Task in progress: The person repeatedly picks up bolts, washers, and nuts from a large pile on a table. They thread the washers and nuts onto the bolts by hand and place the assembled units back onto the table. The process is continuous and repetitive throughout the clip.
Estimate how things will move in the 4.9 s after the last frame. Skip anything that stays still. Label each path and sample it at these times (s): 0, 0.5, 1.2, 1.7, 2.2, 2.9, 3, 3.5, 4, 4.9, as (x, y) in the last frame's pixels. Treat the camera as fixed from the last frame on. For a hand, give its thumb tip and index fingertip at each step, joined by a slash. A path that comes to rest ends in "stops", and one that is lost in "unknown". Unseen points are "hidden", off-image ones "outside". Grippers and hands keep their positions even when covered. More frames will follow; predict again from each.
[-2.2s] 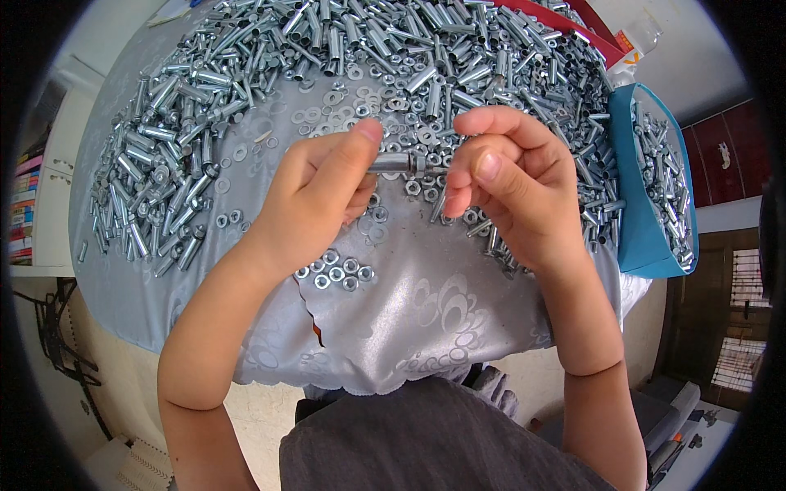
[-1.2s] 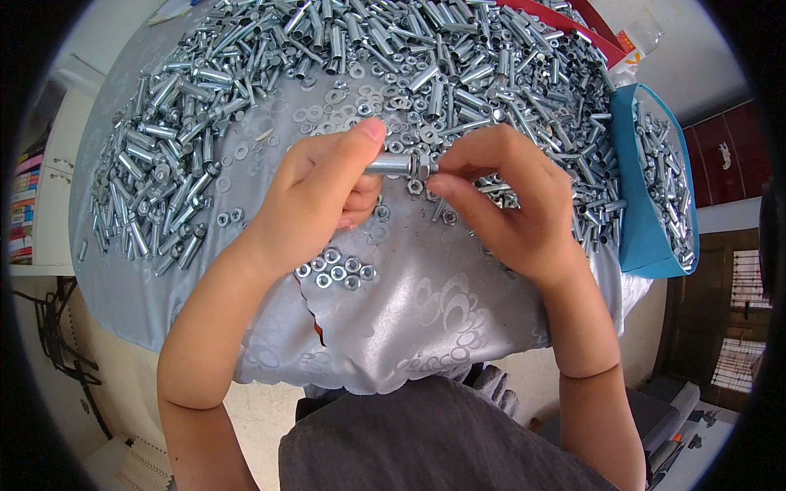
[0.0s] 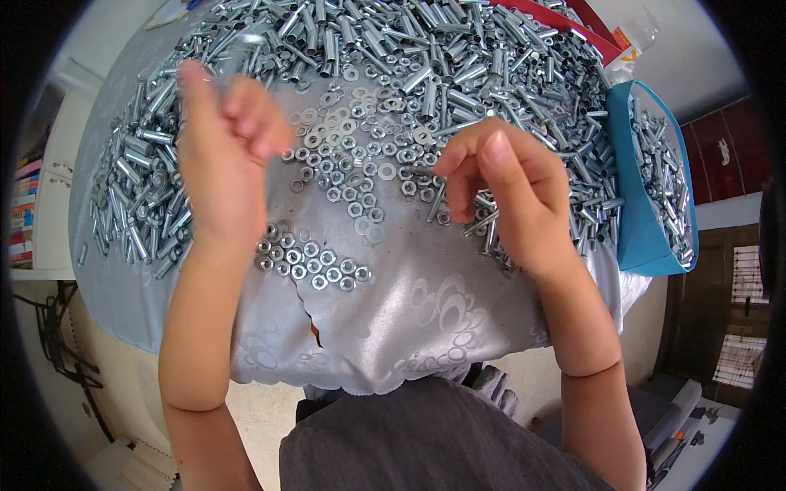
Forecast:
long steel bolt: (425, 169) (425, 169) (424, 167) (421, 176) (338, 124) (292, 121) (292, 121) (294, 124) (300, 122) (356, 143)
left hand: (205, 70)/(239, 126) (147, 79)/(178, 80) (399, 193)/(410, 179) (405, 187)/(411, 168) (319, 95)/(291, 73) (283, 91)/(292, 94) (285, 91)/(293, 95) (286, 92)/(294, 98) (294, 93)/(302, 98) (387, 149)/(366, 135)
right hand: (474, 139)/(444, 181) (532, 94)/(484, 133) (555, 79)/(527, 99) (566, 93)/(568, 99) (570, 104)/(578, 107) (552, 108)/(577, 101) (551, 108)/(574, 103) (545, 101)/(566, 86) (556, 98)/(575, 87) (463, 152)/(457, 109)

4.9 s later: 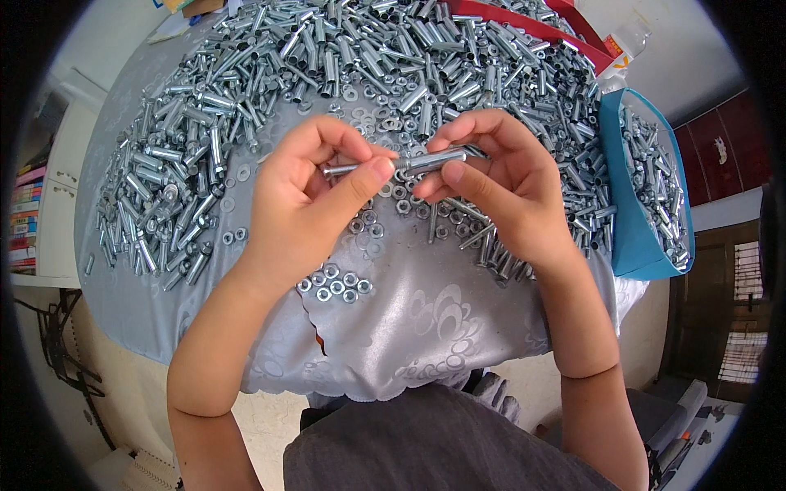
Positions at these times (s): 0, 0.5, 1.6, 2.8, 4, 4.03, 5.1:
long steel bolt: (356, 167) (350, 168) (388, 189) (370, 195) (332, 120) (332, 120) hidden
steel tube sleeve: (437, 158) (425, 171) (421, 186) (374, 192) hidden hidden hidden
left hand: (385, 170)/(365, 158) (380, 162)/(369, 149) (390, 164)/(391, 165) (407, 188)/(406, 190) (333, 121)/(346, 143) (334, 120)/(347, 142) (349, 131)/(357, 149)
right hand: (455, 171)/(449, 131) (433, 184)/(447, 150) (420, 200)/(433, 174) (420, 201)/(414, 177) (404, 210)/(394, 187) (405, 210)/(394, 188) (417, 209)/(416, 197)

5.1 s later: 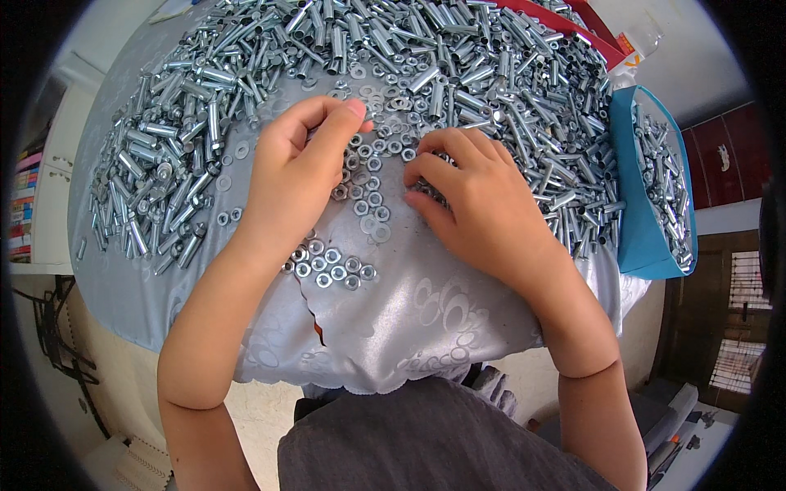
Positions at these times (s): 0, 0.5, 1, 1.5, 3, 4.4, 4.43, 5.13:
flat steel washer: hidden (418, 193) (428, 164) (435, 182) hidden hidden hidden hidden
left hand: (358, 106)/(366, 126) (359, 109)/(364, 127) (391, 149)/(390, 161) (404, 158)/(403, 176) (378, 121)/(398, 124) (412, 166)/(414, 178) stops
right hand: (425, 193)/(426, 180) (443, 198)/(436, 188) (440, 184)/(442, 169) (444, 188)/(446, 180) (502, 142)/(479, 110) (442, 167)/(436, 154) (440, 167)/(433, 155) (437, 182)/(432, 168)

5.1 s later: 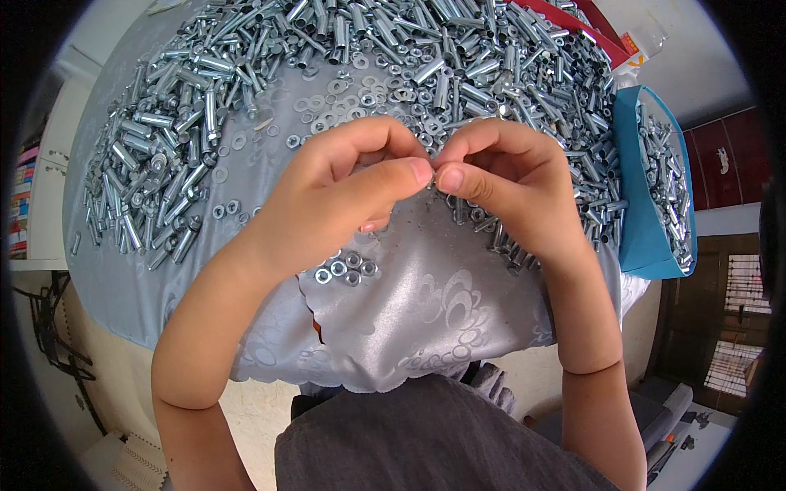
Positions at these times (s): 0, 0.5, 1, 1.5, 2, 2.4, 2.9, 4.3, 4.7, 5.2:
long steel bolt: hidden hidden hidden (378, 165) (390, 189) (390, 191) (393, 201) (399, 196) (395, 197) (401, 206)
steel tube sleeve: hidden hidden hidden hidden (387, 188) (386, 190) (389, 199) (395, 194) (392, 197) (362, 190)
flat steel washer: hidden hidden hidden hidden (406, 193) (401, 199) (402, 206) (412, 199) (407, 202) (415, 210)
steel hex nut: hidden hidden (431, 162) (430, 175) (421, 197) (414, 205) (418, 212) (428, 203) (422, 206) (425, 216)
left hand: (423, 163)/(423, 176) (409, 140)/(411, 158) (407, 147)/(414, 160) (406, 167)/(409, 178) (408, 120)/(406, 185) (411, 105)/(413, 163) (420, 138)/(414, 162) (420, 153)/(394, 152) (416, 150)/(389, 149) (426, 166)/(401, 160)
right hand: (447, 175)/(442, 161) (452, 154)/(459, 135) (441, 169)/(456, 159) (440, 178)/(438, 173) (431, 201)/(430, 192) (423, 214)/(426, 195) (426, 229)/(432, 201) (414, 218)/(439, 207) (424, 226)/(450, 212) (420, 241)/(447, 212)

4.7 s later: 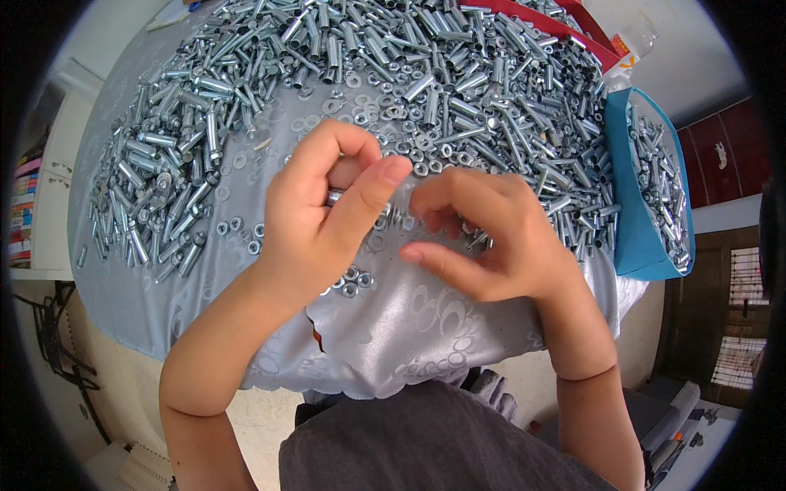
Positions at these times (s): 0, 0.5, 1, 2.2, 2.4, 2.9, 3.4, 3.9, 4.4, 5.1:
long steel bolt: (382, 215) (388, 222) (390, 220) (385, 215) (379, 228) (389, 236) (386, 232) (143, 110) hidden hidden
steel tube sleeve: (379, 215) (351, 208) (385, 219) (383, 215) (378, 226) (387, 235) (383, 232) (144, 107) hidden hidden
flat steel washer: (393, 218) (402, 226) (401, 223) (395, 216) (391, 231) (397, 237) (396, 234) hidden hidden hidden
steel hex nut: (408, 222) (411, 231) (410, 226) (403, 219) (400, 232) (408, 238) (404, 235) (145, 127) hidden hidden
sleeve anchor bolt: hidden hidden hidden hidden hidden hidden hidden hidden (571, 173) (513, 160)
left hand: (400, 170)/(376, 169) (411, 184)/(388, 179) (409, 177)/(386, 174) (393, 173)/(381, 174) (378, 177)/(372, 182) (387, 196)/(379, 197) (368, 193)/(368, 199) (137, 104)/(148, 102) (114, 95)/(130, 86) (423, 218)/(429, 155)
right hand: (410, 241)/(437, 226) (407, 255)/(434, 226) (408, 247)/(429, 224) (398, 246)/(419, 225) (400, 251)/(413, 239) (395, 264)/(421, 267) (394, 262)/(402, 250) (570, 102)/(523, 153) (574, 180)/(587, 173) (531, 171)/(533, 146)

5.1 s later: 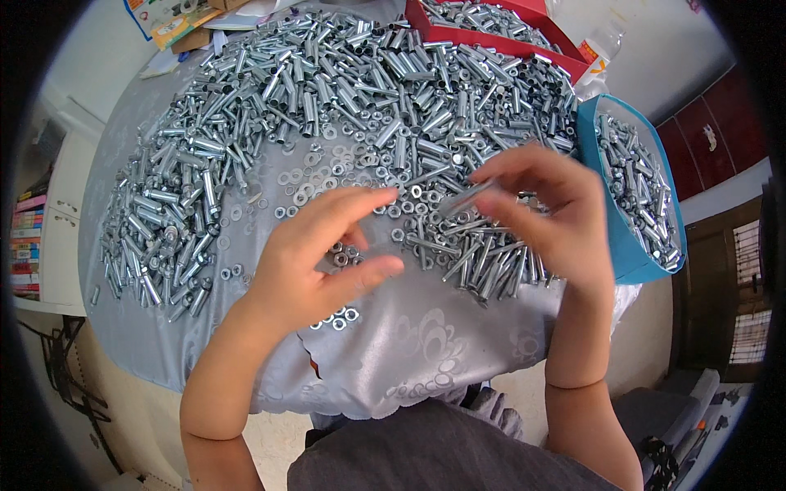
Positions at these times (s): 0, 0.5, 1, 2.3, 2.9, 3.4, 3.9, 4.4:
sleeve anchor bolt: (467, 198) (176, 142) hidden hidden hidden hidden hidden hidden
long steel bolt: (434, 245) (434, 245) (434, 245) (389, 256) (312, 170) (338, 192) (339, 212) (347, 239)
steel tube sleeve: hidden hidden hidden hidden hidden hidden (430, 161) (405, 232)
left hand: (392, 258)/(390, 203) (162, 146)/(194, 136) (124, 155)/(153, 136) (402, 256)/(408, 240) (303, 161)/(328, 166) (333, 174)/(356, 193) (356, 195)/(371, 202) (385, 236)/(376, 228)
right hand: (484, 206)/(485, 182) (551, 124)/(531, 116) (564, 116)/(547, 110) (484, 155)/(488, 147) (449, 180)/(420, 151) (435, 182)/(409, 155) (420, 177)/(428, 151) (406, 249)/(396, 222)

